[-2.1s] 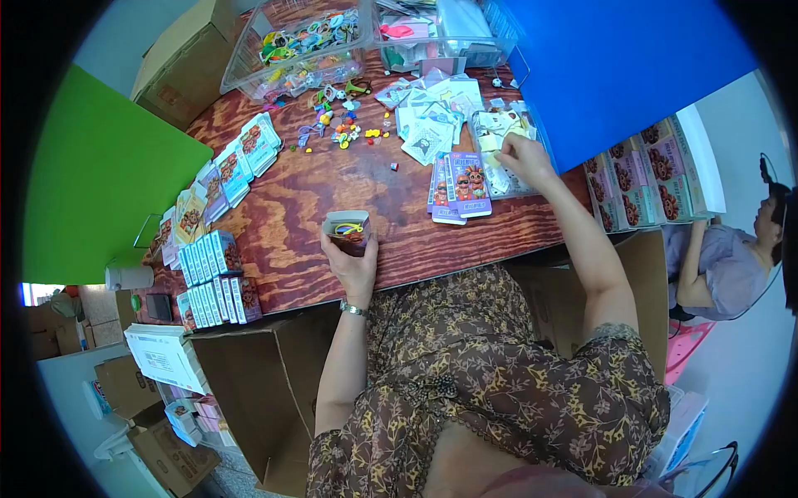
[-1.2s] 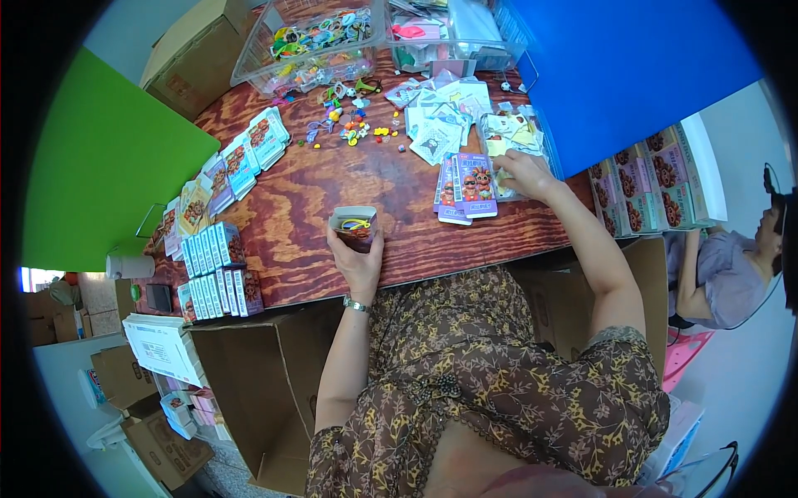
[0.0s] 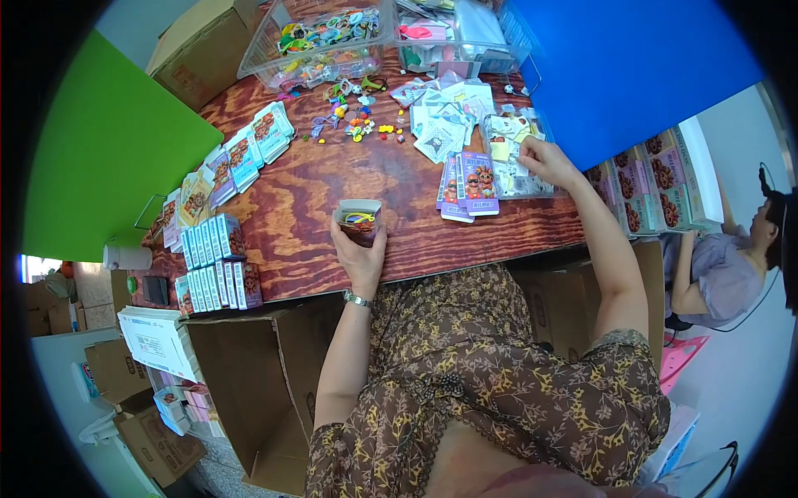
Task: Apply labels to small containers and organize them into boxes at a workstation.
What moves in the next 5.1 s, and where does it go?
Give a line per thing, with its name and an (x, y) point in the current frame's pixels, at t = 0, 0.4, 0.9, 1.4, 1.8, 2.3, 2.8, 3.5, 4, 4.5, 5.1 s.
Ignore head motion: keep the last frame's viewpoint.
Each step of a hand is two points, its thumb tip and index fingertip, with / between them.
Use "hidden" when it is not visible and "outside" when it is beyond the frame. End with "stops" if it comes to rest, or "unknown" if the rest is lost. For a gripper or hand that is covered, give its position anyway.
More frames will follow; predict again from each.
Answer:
small purple printed carton: hidden (360, 221) (361, 221) (384, 208) (379, 214) (374, 216) (377, 216) (377, 209) (377, 206) (382, 213) (365, 212)
small yellow sticker packet: hidden (509, 175) (513, 153) (393, 197) (369, 206) (358, 209) hidden hidden (362, 201) hidden hidden
right hand: (519, 164)/(525, 160) (510, 187)/(507, 172) (520, 160)/(526, 158) (407, 190)/(407, 183) (379, 204)/(373, 197) (377, 207)/(362, 205) (364, 205)/(352, 197) (358, 190)/(354, 184) (362, 180)/(358, 171) (369, 203)/(367, 188) (375, 216)/(364, 203)

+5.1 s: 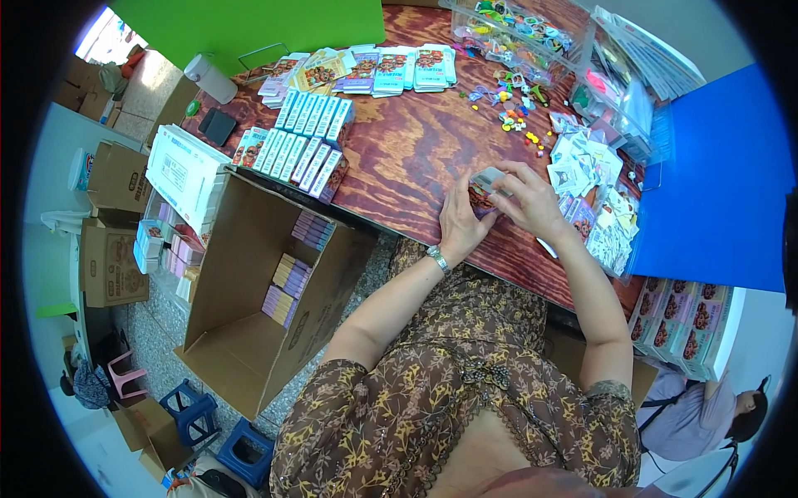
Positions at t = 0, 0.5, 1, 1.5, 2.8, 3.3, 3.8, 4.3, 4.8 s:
left hand: (494, 211)/(468, 169) (492, 213)/(455, 168) (488, 214)/(459, 172) (489, 217)/(465, 176) (489, 216)/(455, 176) (484, 214)/(464, 175) (461, 214)/(466, 196) stops
right hand: (494, 200)/(492, 183) (503, 209)/(507, 190) (488, 190)/(494, 181) (494, 203)/(499, 195) (491, 212)/(494, 193) (494, 211)/(495, 197) (494, 215)/(490, 202) stops

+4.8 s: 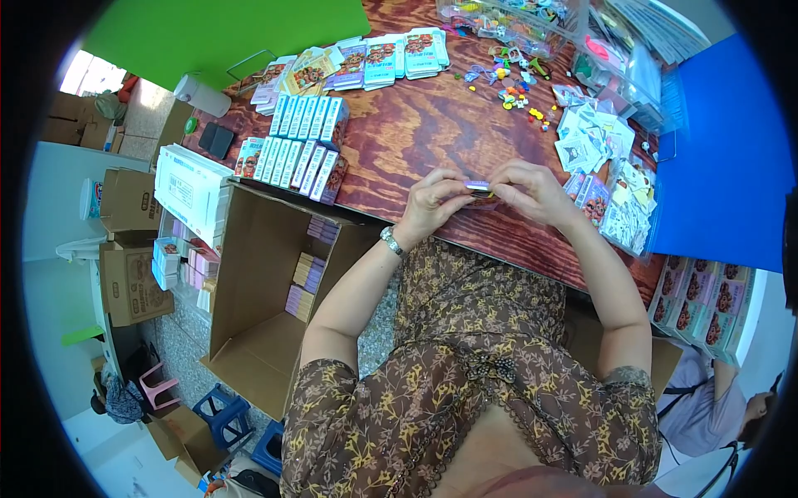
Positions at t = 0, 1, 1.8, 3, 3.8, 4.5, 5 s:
small purple printed carton: (480, 192) (477, 191) (485, 194) (350, 178) stops
small purple printed carton: (594, 203) (594, 203) (594, 203) (597, 211) (539, 193) (503, 187) (505, 187)
left hand: (469, 200)/(470, 189) (471, 197)/(471, 181) (475, 202)/(475, 190) (344, 177)/(348, 145) (538, 220)/(519, 160) (513, 206)/(493, 163) (515, 207)/(496, 167)
right hand: (497, 190)/(493, 184) (491, 203)/(485, 198) (506, 206)/(501, 192) (595, 210)/(601, 165) (550, 194)/(544, 175) (578, 164)/(581, 134) (581, 166)/(590, 135)

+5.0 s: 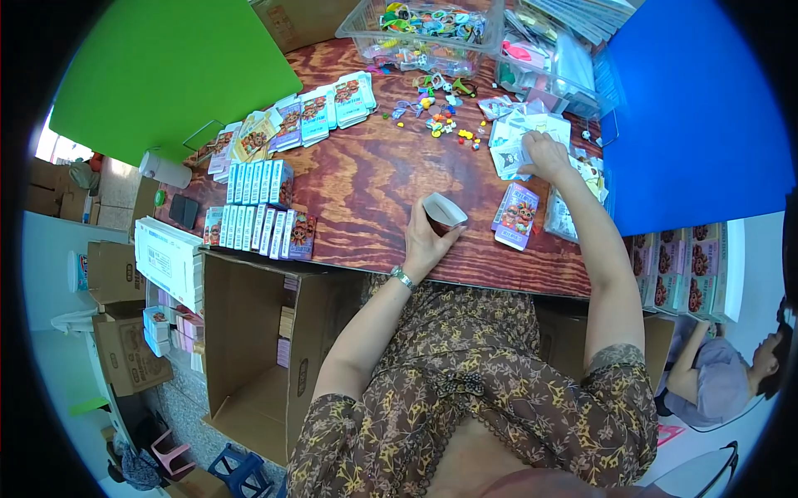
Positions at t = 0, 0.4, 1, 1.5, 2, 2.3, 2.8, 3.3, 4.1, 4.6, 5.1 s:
small purple printed carton: (443, 214) (439, 213) (442, 209) (437, 205) (431, 208) (438, 207) (429, 206) (436, 210) (430, 200) stops
white cartoon card in clear sleeve: (510, 157) (512, 149) (444, 202) (429, 194) (428, 202) (433, 201) (426, 199) (431, 201) hidden hidden hidden
yellow and white toy keychain: hidden hidden hidden hidden hidden hidden (443, 79) (427, 95) (428, 186) (427, 190) (439, 196)
left hand: (461, 230)/(433, 196) (457, 224)/(427, 195) (459, 220)/(430, 194) (448, 218)/(419, 188) (448, 222)/(411, 192) (451, 223)/(415, 191) (448, 220)/(409, 188) (451, 226)/(413, 192) (448, 217)/(411, 184) (449, 214)/(408, 178) (452, 216)/(404, 179)
right hand: (523, 172)/(526, 140) (527, 150)/(536, 134) (483, 195)/(478, 181) (442, 212)/(435, 205) (427, 111)/(418, 102) (434, 100)/(428, 92) (446, 78)/(441, 74) (434, 103)/(432, 95) (435, 192)/(421, 186) (436, 196)/(423, 189) (447, 199)/(439, 187)

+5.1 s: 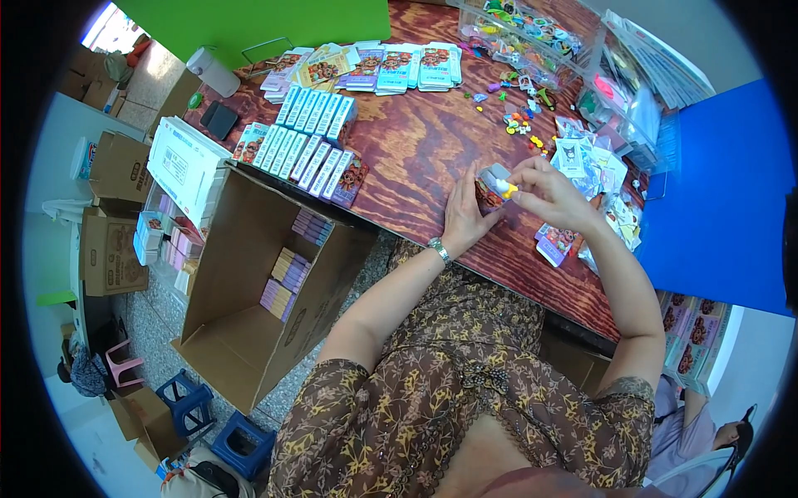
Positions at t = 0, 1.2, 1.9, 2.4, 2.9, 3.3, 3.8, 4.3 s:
small purple printed carton: (491, 188) (491, 194) (478, 208) (475, 208) (472, 204) stops
yellow and white toy keychain: (506, 189) hidden (477, 208) (472, 209) stops
left hand: (501, 212)/(472, 161) (496, 215)/(472, 171) (480, 221)/(481, 198) (480, 220)/(481, 202) (483, 218)/(484, 195) (480, 216)/(482, 194) stops
right hand: (514, 196)/(508, 181) (499, 208)/(490, 180) (501, 221)/(500, 211) (496, 222)/(497, 211) (602, 224)/(610, 218) (614, 222)/(615, 221) (588, 252)/(593, 244) (589, 245)/(595, 237)

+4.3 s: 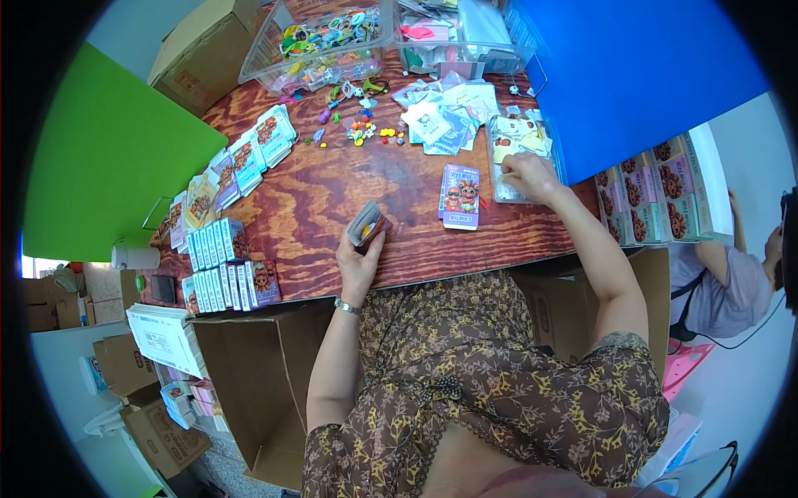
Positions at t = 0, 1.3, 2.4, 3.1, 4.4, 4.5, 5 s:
small purple printed carton: (364, 225) (373, 222) (375, 220) (370, 214) (379, 229) (380, 229) (375, 232)
small white sticker packet: (506, 178) (369, 224) (374, 224) (373, 217) hidden hidden hidden
left hand: (381, 234)/(365, 216) (387, 232)/(371, 214) (381, 243)/(358, 230) (368, 236)/(356, 225) (377, 240)/(367, 232) stops
right hand: (506, 180)/(506, 168) (388, 214)/(373, 206) (400, 214)/(388, 198) (392, 211)/(382, 198) (393, 227)/(382, 220) (390, 228)/(379, 222) (396, 231)/(380, 229)

